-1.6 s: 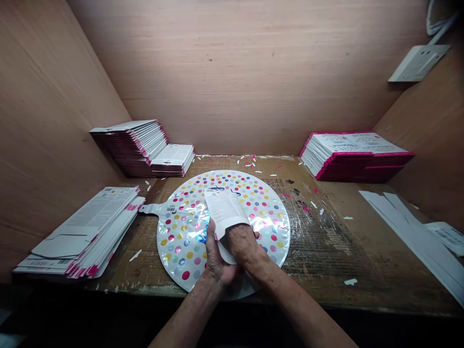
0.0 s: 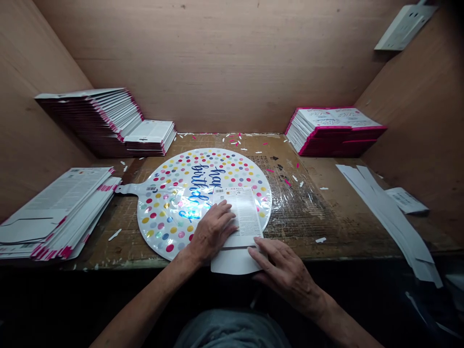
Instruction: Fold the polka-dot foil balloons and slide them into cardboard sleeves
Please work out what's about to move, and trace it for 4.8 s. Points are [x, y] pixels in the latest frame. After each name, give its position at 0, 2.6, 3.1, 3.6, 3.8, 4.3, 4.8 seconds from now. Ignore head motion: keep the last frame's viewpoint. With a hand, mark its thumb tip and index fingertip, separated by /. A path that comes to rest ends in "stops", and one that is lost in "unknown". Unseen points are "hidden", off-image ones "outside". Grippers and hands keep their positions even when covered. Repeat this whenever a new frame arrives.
white cardboard sleeve: [237, 230] [149, 138] [149, 132] stops
polka-dot foil balloon: [203, 198] [203, 198] [209, 194] [213, 201] [212, 201] [217, 207] [213, 206]
left hand: [236, 227]/[239, 221] [135, 145]/[132, 150] [142, 218]/[135, 231] [135, 207]/[139, 215] [143, 195]/[149, 198] [172, 202]/[168, 205] [174, 165]/[174, 176]

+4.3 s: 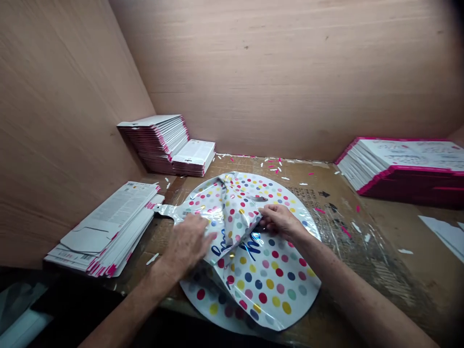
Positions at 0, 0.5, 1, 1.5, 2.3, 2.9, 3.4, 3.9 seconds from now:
polka-dot foil balloon: [257, 246] [254, 247] [253, 241] [263, 246] [263, 248] [262, 246] [264, 195] [263, 198]
left hand: [212, 233]/[206, 233] [221, 196]/[217, 205] [224, 165]/[220, 165] [255, 240]/[251, 223] [246, 302]/[236, 319] [247, 245]/[246, 223] [231, 213]/[230, 219] [225, 207]/[223, 204]
right hand: [258, 210]/[264, 216] [251, 203]/[258, 209] [256, 204]/[259, 209] [260, 215]/[257, 204] [251, 211]/[247, 198] [303, 288]/[286, 268] [268, 169]/[271, 169] unknown

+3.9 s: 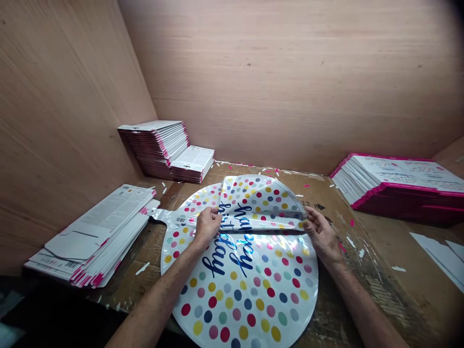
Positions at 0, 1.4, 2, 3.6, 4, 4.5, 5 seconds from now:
polka-dot foil balloon: [260, 207] [285, 235] [236, 265] [235, 228] [231, 251] [245, 292] [255, 292]
left hand: [221, 215]/[219, 211] [253, 237]/[250, 213] [203, 268]/[211, 261] [215, 231]/[212, 225] [218, 226]/[212, 219] [116, 237]/[110, 235] [137, 233]/[129, 246]

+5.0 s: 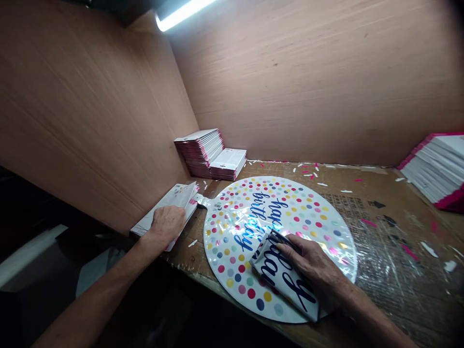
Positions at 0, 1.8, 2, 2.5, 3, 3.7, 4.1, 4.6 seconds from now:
polka-dot foil balloon: [286, 274] [281, 267] [277, 254] [273, 267] hidden hidden hidden hidden
white cardboard sleeve: [167, 210] [264, 203] [261, 209] [247, 211] [274, 226] [300, 276] [301, 276] [313, 287]
left hand: [190, 213]/[186, 222] [264, 239]/[250, 218] [261, 229]/[255, 225] [225, 223]/[265, 220] [255, 227]/[292, 243] [297, 270]/[301, 257] [297, 270]/[301, 256] [308, 279]/[312, 269]
right hand: [280, 245]/[287, 257] [295, 233]/[294, 243] [279, 268]/[293, 237] [282, 284]/[268, 261] unknown

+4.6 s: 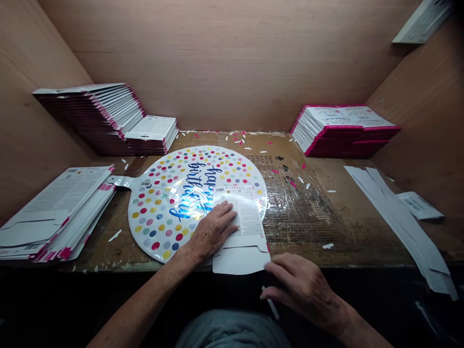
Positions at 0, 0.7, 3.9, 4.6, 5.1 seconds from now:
white cardboard sleeve: [238, 230] [232, 219] [143, 125] stops
polka-dot foil balloon: [196, 193] [196, 193] [202, 199] [208, 203] [202, 205]
left hand: [235, 226]/[238, 218] [225, 254]/[225, 261] [134, 221]/[133, 229] [132, 204]/[133, 200] [182, 263]/[172, 271]
right hand: [260, 293]/[263, 272] [250, 251]/[251, 256] [126, 206]/[127, 202] [143, 190]/[145, 196] [212, 176]/[220, 182]

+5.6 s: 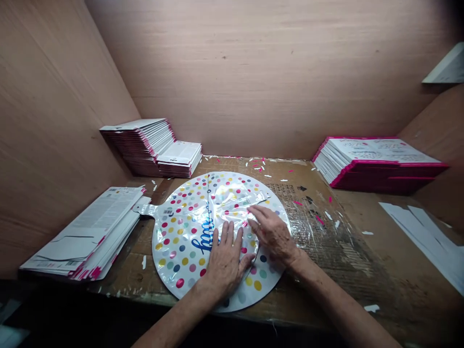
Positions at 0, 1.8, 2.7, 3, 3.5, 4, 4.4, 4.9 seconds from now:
polka-dot foil balloon: [239, 232] [234, 221] [241, 206] [241, 191] [237, 196] [240, 198] [273, 215] [229, 252]
left hand: [250, 250]/[240, 227] [233, 209]/[237, 203] [228, 209]/[236, 213] [214, 200]/[210, 196] [210, 200]/[202, 188] [216, 197]/[209, 189] [228, 223]/[221, 199] [198, 251]/[212, 239]
right hand: [252, 220]/[249, 211] [253, 235]/[245, 243] [267, 205]/[264, 211] [262, 175]/[262, 180] [270, 192]/[271, 196] [252, 206]/[241, 200] [280, 234]/[271, 226] [254, 266]/[237, 249]

